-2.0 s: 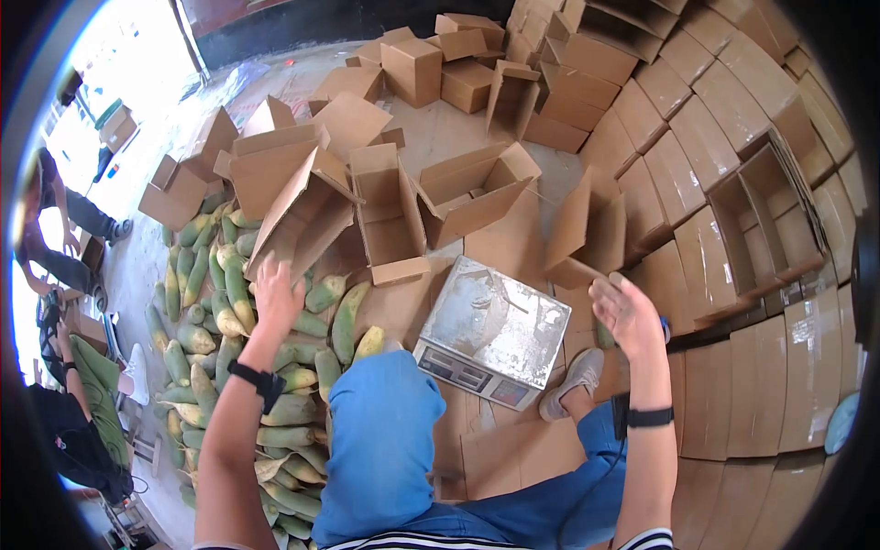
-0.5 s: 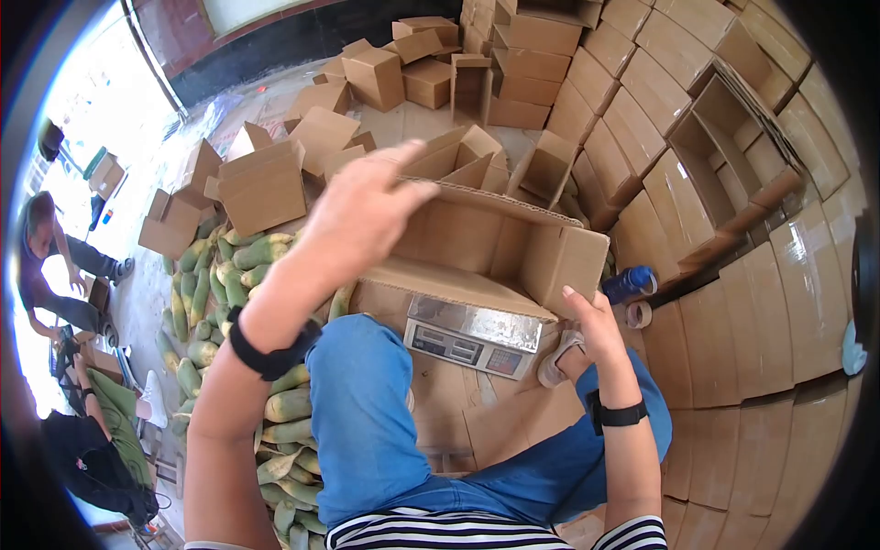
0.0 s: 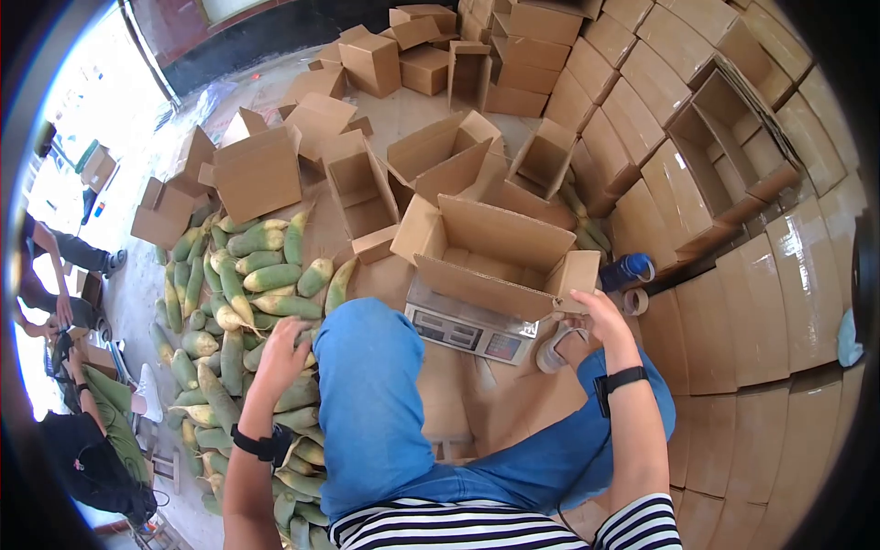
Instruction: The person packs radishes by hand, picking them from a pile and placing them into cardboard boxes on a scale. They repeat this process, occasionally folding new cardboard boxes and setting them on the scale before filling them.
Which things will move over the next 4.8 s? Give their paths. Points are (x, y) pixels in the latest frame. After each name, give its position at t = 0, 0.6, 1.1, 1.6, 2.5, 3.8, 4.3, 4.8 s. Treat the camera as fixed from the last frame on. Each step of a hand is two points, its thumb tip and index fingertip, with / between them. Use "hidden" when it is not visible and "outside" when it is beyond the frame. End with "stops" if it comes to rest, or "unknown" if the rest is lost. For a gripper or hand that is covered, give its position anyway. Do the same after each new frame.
green radish: hidden hidden hidden hidden hidden (357, 349) (401, 270) (483, 280)
left hand: (307, 345)/(306, 326) (317, 382)/(318, 369) (327, 388)/(330, 375) (328, 406)/(325, 397) (330, 423)/(326, 411) (356, 365)/(356, 369) (364, 324)/(355, 266) (486, 293)/(474, 270)
right hand: (572, 290)/(564, 291) (588, 285)/(609, 270) (567, 317)/(583, 299) (560, 313)/(558, 303) (576, 301)/(573, 300) (553, 290)/(556, 271) (556, 292)/(555, 294) (555, 296)/(555, 294)

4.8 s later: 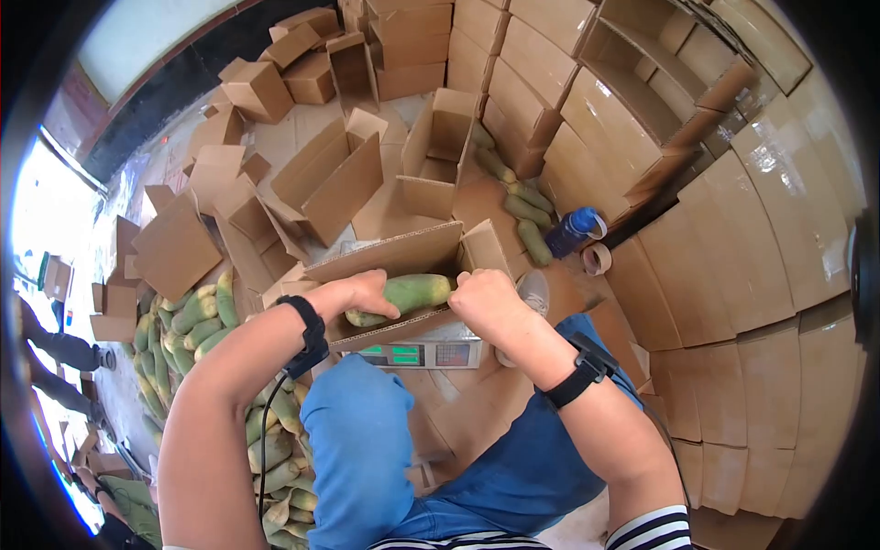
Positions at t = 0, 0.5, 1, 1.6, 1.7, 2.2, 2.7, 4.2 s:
open cardboard box: (399, 278) (401, 284) (404, 284) (405, 280) (407, 278) (397, 282) (396, 284) (388, 293)
green radish: (213, 478) (213, 478) (213, 478) (208, 469) (212, 471) (238, 458) (327, 308) (400, 295)
left hand: (397, 318)/(383, 291) (241, 323)/(245, 303) (305, 456)/(295, 451) (231, 484)/(216, 490) (233, 481)/(220, 490) (246, 479)/(246, 474) (294, 367)/(290, 313) (217, 446)/(209, 415)
right hand: (468, 306)/(470, 303) (467, 301)/(470, 298) (465, 305)/(470, 299) (466, 304)/(472, 298) (465, 305)/(472, 300) (469, 299)/(471, 298) (469, 300)/(467, 300) (467, 290)/(467, 259)

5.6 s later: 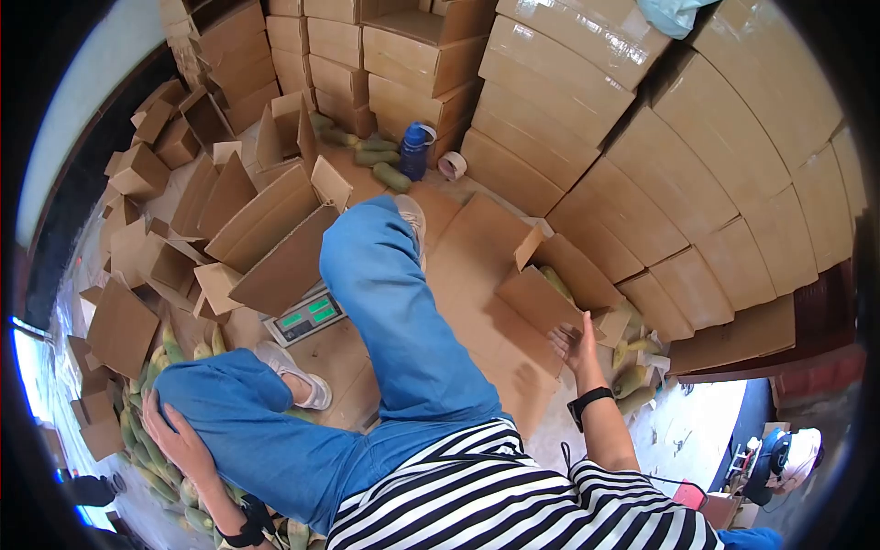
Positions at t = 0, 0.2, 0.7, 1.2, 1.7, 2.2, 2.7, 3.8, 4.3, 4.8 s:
open cardboard box: (275, 241) (275, 241) (275, 241) (278, 242) (281, 243) (394, 253) (544, 321) (467, 342) stops
open cardboard box: (175, 268) (175, 268) (175, 268) (175, 268) (175, 268) (175, 268) (175, 268) (175, 268) (175, 268) (162, 291)
cardboard box with radishes: (561, 289) (561, 289) (558, 285) (557, 265) (553, 247) (553, 247) (553, 247) hidden hidden hidden
left hand: (164, 408)/(151, 391) (160, 419)/(147, 404) (163, 382)/(143, 369) (206, 277)/(188, 285) (220, 286)/(223, 292) (306, 241)/(297, 246) (509, 295)/(507, 290) (186, 371)/(164, 362) (178, 388)/(160, 377) (175, 393)/(156, 383)
right hand: (585, 312)/(559, 324) (595, 299)/(562, 315) (576, 301)/(569, 301) (583, 277)/(565, 280) (328, 180)/(345, 179) (476, 249)/(479, 249) (597, 355)/(601, 362) (213, 240)/(213, 240) (198, 287)/(213, 288) (174, 281)/(178, 282)

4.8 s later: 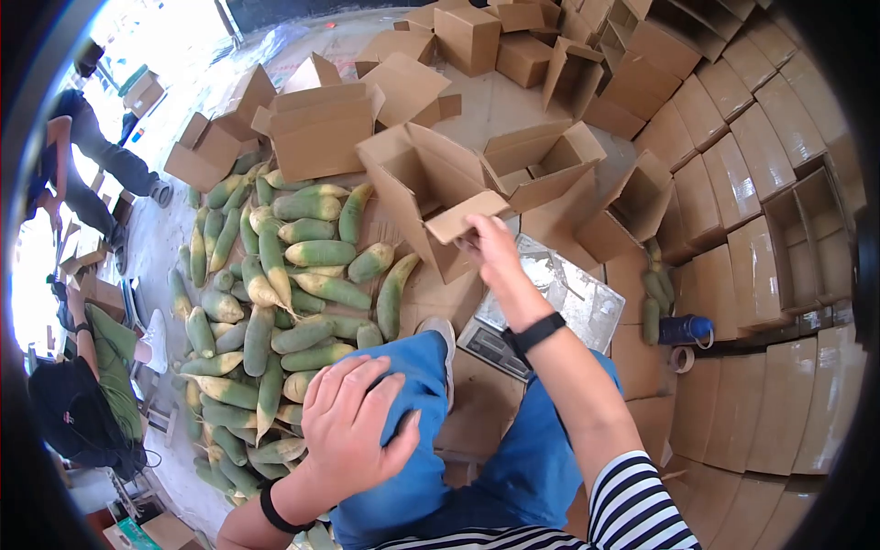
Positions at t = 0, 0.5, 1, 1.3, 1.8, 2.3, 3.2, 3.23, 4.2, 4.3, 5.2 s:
open cardboard box: (433, 192) (553, 277) (575, 295) stops
green radish: (257, 285) (257, 285) (257, 285) (257, 285) (257, 285) (257, 285) (256, 333) (259, 342) (607, 365) (633, 304) (578, 306)
left hand: (409, 413)/(395, 380) (442, 427)/(431, 400) (460, 423)/(453, 399) (472, 431)/(462, 406) (489, 446)/(486, 416) (301, 372)/(291, 366) (236, 362)/(246, 369) (238, 368)/(247, 376) (564, 467)/(568, 434) (563, 477)/(579, 396) (491, 461)/(498, 435)
right hand: (467, 214)/(465, 215) (658, 309)/(649, 299) (659, 328)/(653, 322) (659, 325)/(656, 322) (608, 408)/(607, 395) (611, 400)/(608, 389) (600, 400)/(597, 391) (597, 399)/(594, 391) (594, 366)/(631, 303) (617, 332)/(648, 271) (547, 309)/(539, 283)

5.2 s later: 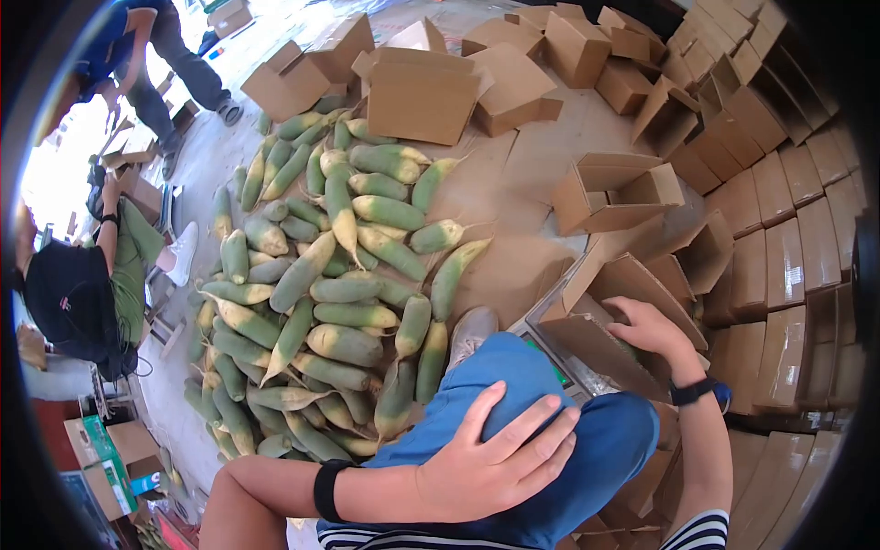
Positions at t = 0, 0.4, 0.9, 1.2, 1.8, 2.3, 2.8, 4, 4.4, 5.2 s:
green radish: (635, 337) (624, 330) (600, 316) (600, 316) hidden hidden hidden hidden hidden hidden
green radish: (340, 209) (340, 209) (340, 209) (344, 222) (549, 372) (645, 318) (622, 334) hidden hidden hidden
green radish: hidden hidden hidden hidden hidden hidden hidden (323, 400) (323, 400) (335, 370)
left hand: (545, 465)/(563, 439) (459, 342)/(470, 318) (362, 247)/(359, 252) (355, 248)/(357, 263) (438, 448)/(433, 458) (527, 484)/(555, 451) (540, 479)/(559, 452) (378, 421)/(364, 406) (395, 399)/(376, 391) (335, 398)/(354, 391)
right hand: (609, 331)/(606, 304) (507, 445)/(504, 395) (545, 426)/(525, 391) (546, 430)/(536, 398) (544, 431)/(527, 404) (628, 336)/(642, 297) (618, 347)/(618, 316) (547, 474)/(543, 431) (557, 475)/(555, 435) (561, 475)/(556, 439)

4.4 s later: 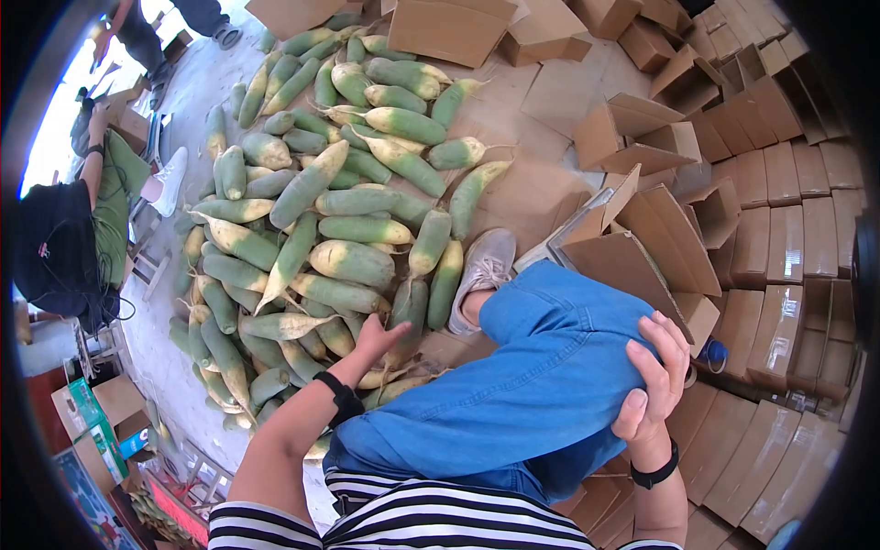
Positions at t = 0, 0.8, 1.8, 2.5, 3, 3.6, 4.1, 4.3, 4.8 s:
green radish: (330, 327) (356, 281) (643, 248) (650, 267) stops
left hand: (406, 324)/(382, 316) (360, 313)/(376, 308) (604, 363)/(641, 298) (601, 342)/(636, 283) (600, 348)/(628, 287) stops
right hand: (631, 391)/(630, 346) (636, 390)/(635, 348) (648, 279)/(656, 252) (679, 380)/(689, 363) (671, 391)/(679, 379) (681, 405)/(689, 393) unknown

